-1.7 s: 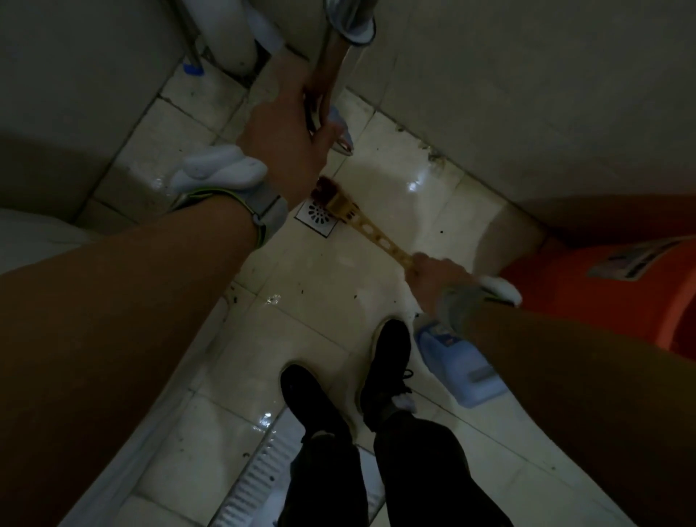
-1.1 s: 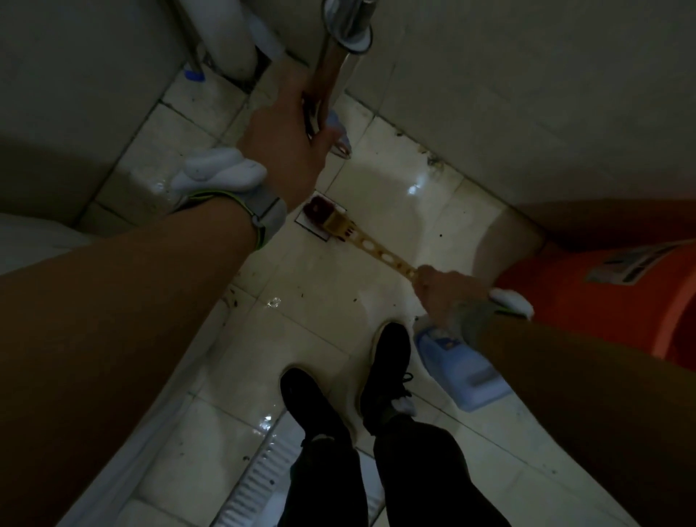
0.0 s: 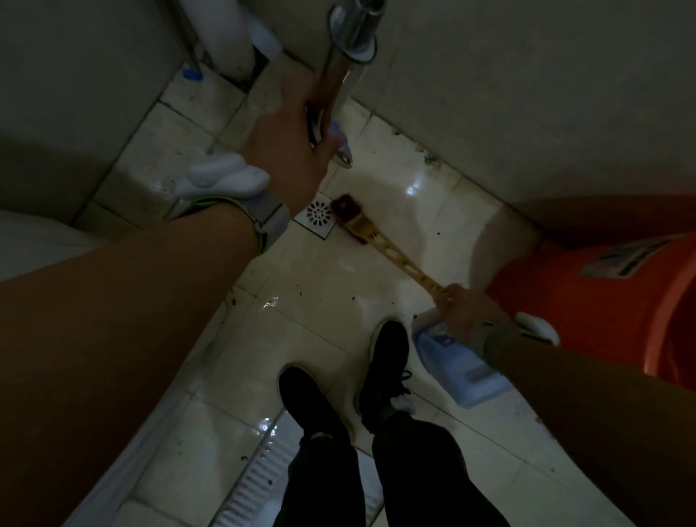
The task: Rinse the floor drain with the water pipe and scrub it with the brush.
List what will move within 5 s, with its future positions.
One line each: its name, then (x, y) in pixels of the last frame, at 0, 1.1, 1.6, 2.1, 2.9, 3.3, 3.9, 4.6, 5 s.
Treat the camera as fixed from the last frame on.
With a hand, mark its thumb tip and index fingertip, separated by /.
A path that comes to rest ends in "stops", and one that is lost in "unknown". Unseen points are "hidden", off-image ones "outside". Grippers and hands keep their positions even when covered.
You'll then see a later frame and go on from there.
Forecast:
yellow long-handled scrub brush: (385, 247) (355, 194) (382, 216) (386, 255) (363, 294) (385, 252) (387, 242) (379, 251) (351, 315)
chrome shower head with hose: (333, 89) (348, 106) (343, 99) (341, 108) (354, 153) (362, 162) (355, 198) (347, 206) (342, 190)
left hand: (340, 121)/(309, 75) (361, 138)/(331, 95) (351, 137)/(316, 93) (350, 145)/(318, 89) (359, 192)/(332, 156) (367, 198)/(329, 144) (367, 229)/(331, 180) (359, 231)/(331, 187) (351, 226)/(325, 197)
right hand: (439, 295)/(449, 305) (387, 233)/(388, 230) (429, 253)/(436, 259) (443, 310)/(449, 314) (407, 351)/(415, 355) (414, 303)/(417, 305) (414, 279)/(421, 282) (403, 290)/(404, 283) (398, 372)/(402, 374)

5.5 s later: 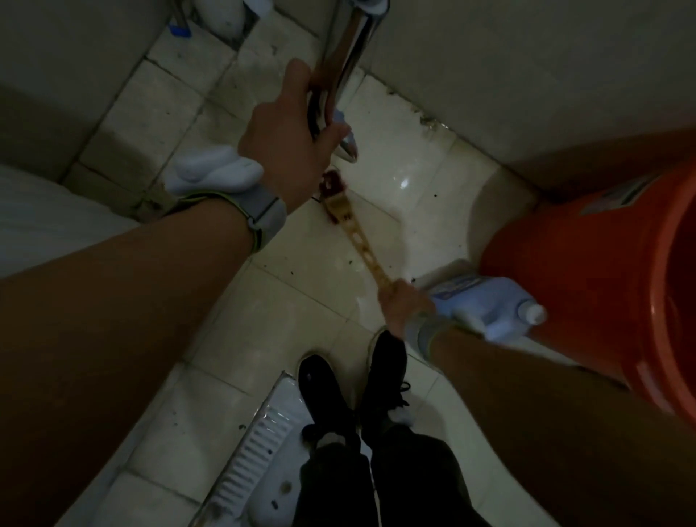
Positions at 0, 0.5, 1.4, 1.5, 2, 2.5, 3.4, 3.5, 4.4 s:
yellow long-handled scrub brush: (356, 233) (382, 179) (354, 231) (346, 263) (375, 184) (371, 184) (362, 198) (354, 232) (346, 242)
chrome shower head with hose: (336, 72) (327, 79) (352, 54) (346, 54) (348, 42) (340, 54) stops
left hand: (346, 112)/(316, 77) (342, 111)/(308, 63) (361, 95)/(331, 56) (358, 93)/(327, 49) (361, 87)/(328, 34) (355, 92)/(323, 47) (353, 96)/(317, 41) (351, 102)/(315, 51) (344, 99)/(319, 64)
right hand: (389, 297)/(392, 299) (409, 235)/(412, 236) (397, 293)/(400, 295) (397, 313)/(403, 319) (408, 233)/(413, 243) (408, 220)/(416, 229) (400, 241)/(404, 247) (401, 284)/(403, 285) (390, 292)/(399, 297)

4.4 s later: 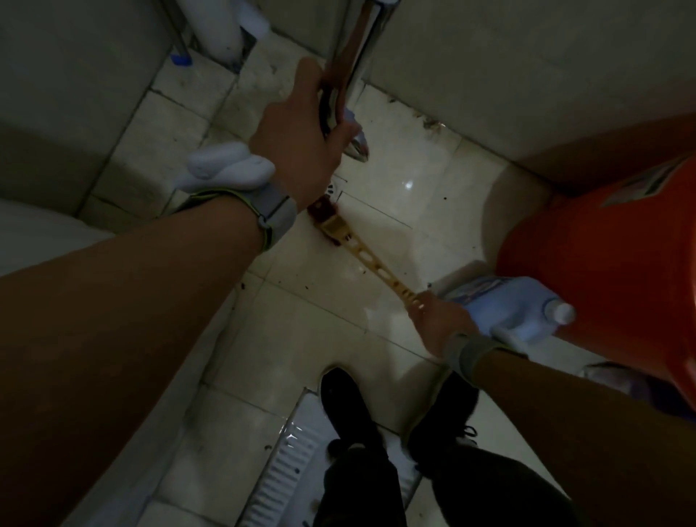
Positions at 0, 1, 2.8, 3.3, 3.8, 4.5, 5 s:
yellow long-handled scrub brush: (362, 252) (379, 190) (367, 263) (363, 232) (350, 194) (316, 211) (372, 239)
chrome shower head with hose: (345, 67) (348, 88) (349, 78) (330, 67) (312, 72) (291, 85) (288, 76)
left hand: (356, 110)/(328, 77) (368, 118)/(336, 72) (357, 122)/(326, 86) (346, 111)/(312, 65) (331, 104)/(297, 63) (309, 120)/(274, 83) (300, 117)/(269, 94)
right hand: (412, 300)/(422, 305) (406, 230)/(413, 238) (423, 305)/(432, 311) (410, 289)/(412, 286) (397, 223)/(400, 225) (359, 229)/(363, 232) (432, 277)/(447, 281)

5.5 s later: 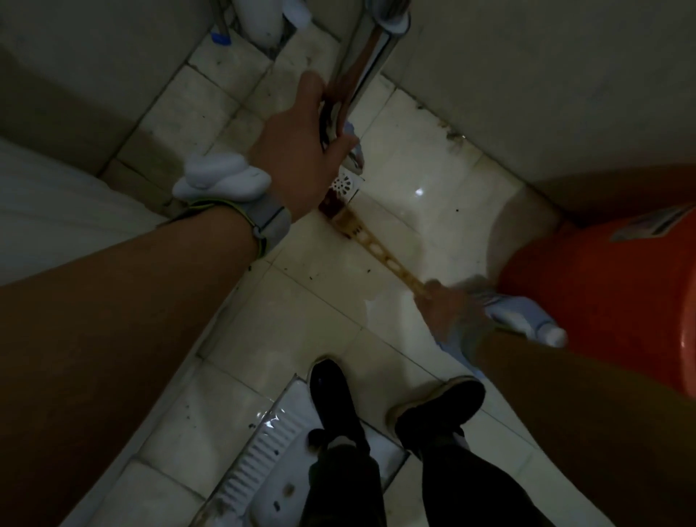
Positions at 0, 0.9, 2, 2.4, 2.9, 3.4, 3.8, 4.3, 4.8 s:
yellow long-handled scrub brush: (374, 246) (381, 263) (353, 216) (353, 225) (343, 272) (371, 207) (375, 236) (358, 293) (373, 233)
chrome shower head with hose: (350, 83) (340, 89) (316, 92) (313, 103) (330, 104) (347, 109) (351, 122) (357, 126) (353, 132)
left hand: (354, 122)/(326, 84) (344, 134)/(315, 103) (327, 130)/(305, 100) (323, 143)/(303, 118) (337, 141)/(317, 111) (358, 141)/(333, 109) (358, 162)/(339, 138) (359, 166)/(340, 140) (362, 167)/(338, 137)
right hand: (422, 293)/(430, 298) (419, 322)/(427, 328) (379, 267)/(386, 278) (385, 263)/(395, 268) (374, 327)/(386, 323) (399, 268)/(400, 263) (404, 288)/(411, 294) (390, 352)/(400, 347) (394, 295)/(398, 293)

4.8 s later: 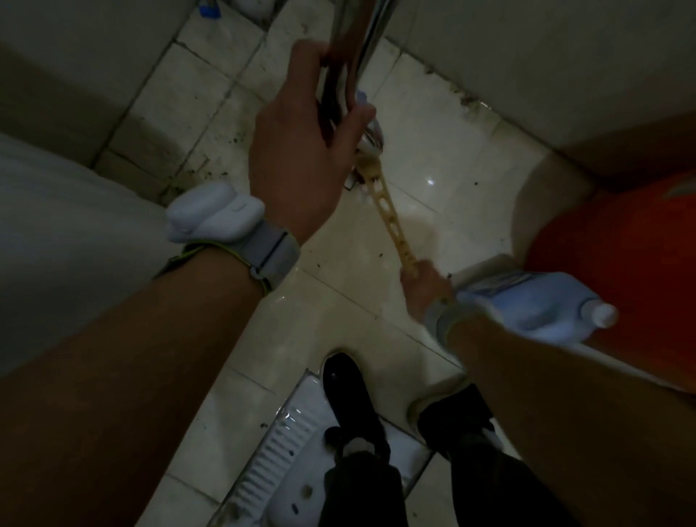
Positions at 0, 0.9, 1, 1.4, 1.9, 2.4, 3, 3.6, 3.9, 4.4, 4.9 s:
yellow long-handled scrub brush: (384, 206) (357, 248) (360, 241) (386, 154) (392, 146) (371, 227) (383, 241) (374, 248) (391, 174) (368, 254) (373, 199)
chrome shower head with hose: (350, 49) outside outside outside outside outside outside outside (344, 15) outside outside
left hand: (364, 95)/(333, 62) (361, 13)/outside (361, 10)/outside (369, 2)/outside (351, 16)/outside (357, 35)/(316, 6) (357, 38)/(317, 9) (364, 42)/(325, 17) (369, 48)/(326, 9) (357, 43)/(318, 16) (354, 39)/(313, 10)
right hand: (411, 275)/(416, 273) (396, 311)/(407, 300) (407, 296)/(416, 290) (414, 222)/(416, 223) (427, 208)/(430, 210) (416, 278)/(426, 282) (421, 306)/(436, 320) (414, 317)/(429, 325) (422, 232)/(432, 242) (408, 313)/(424, 324) (403, 268)/(410, 269)

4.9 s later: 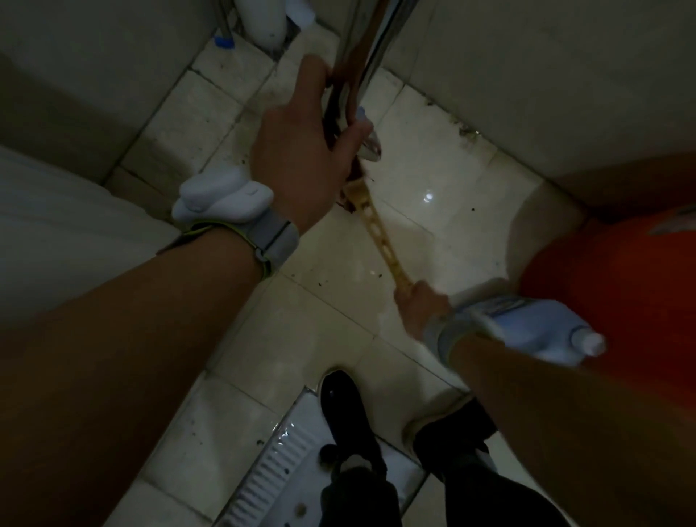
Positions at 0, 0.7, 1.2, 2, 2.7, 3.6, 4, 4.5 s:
yellow long-handled scrub brush: (375, 228) (364, 210) (383, 159) (389, 184) (393, 187) (380, 253) (401, 189) (377, 229)
chrome shower head with hose: (352, 67) (316, 59) (302, 70) (327, 68) (358, 43) (370, 18) (361, 50) (362, 43)
left hand: (367, 106)/(330, 77) (339, 91)/(300, 52) (326, 94)/(288, 49) (348, 92)/(309, 56) (384, 52)/(346, 6) (391, 41)/(355, 17) (386, 56)/(351, 17) (385, 59)/(348, 15)
right hand: (403, 295)/(409, 295) (393, 265)/(405, 276) (405, 223)/(411, 223) (414, 245)/(416, 248) (421, 242)/(423, 248) (424, 310)/(438, 314) (428, 240)/(435, 249) (418, 271)/(433, 283)

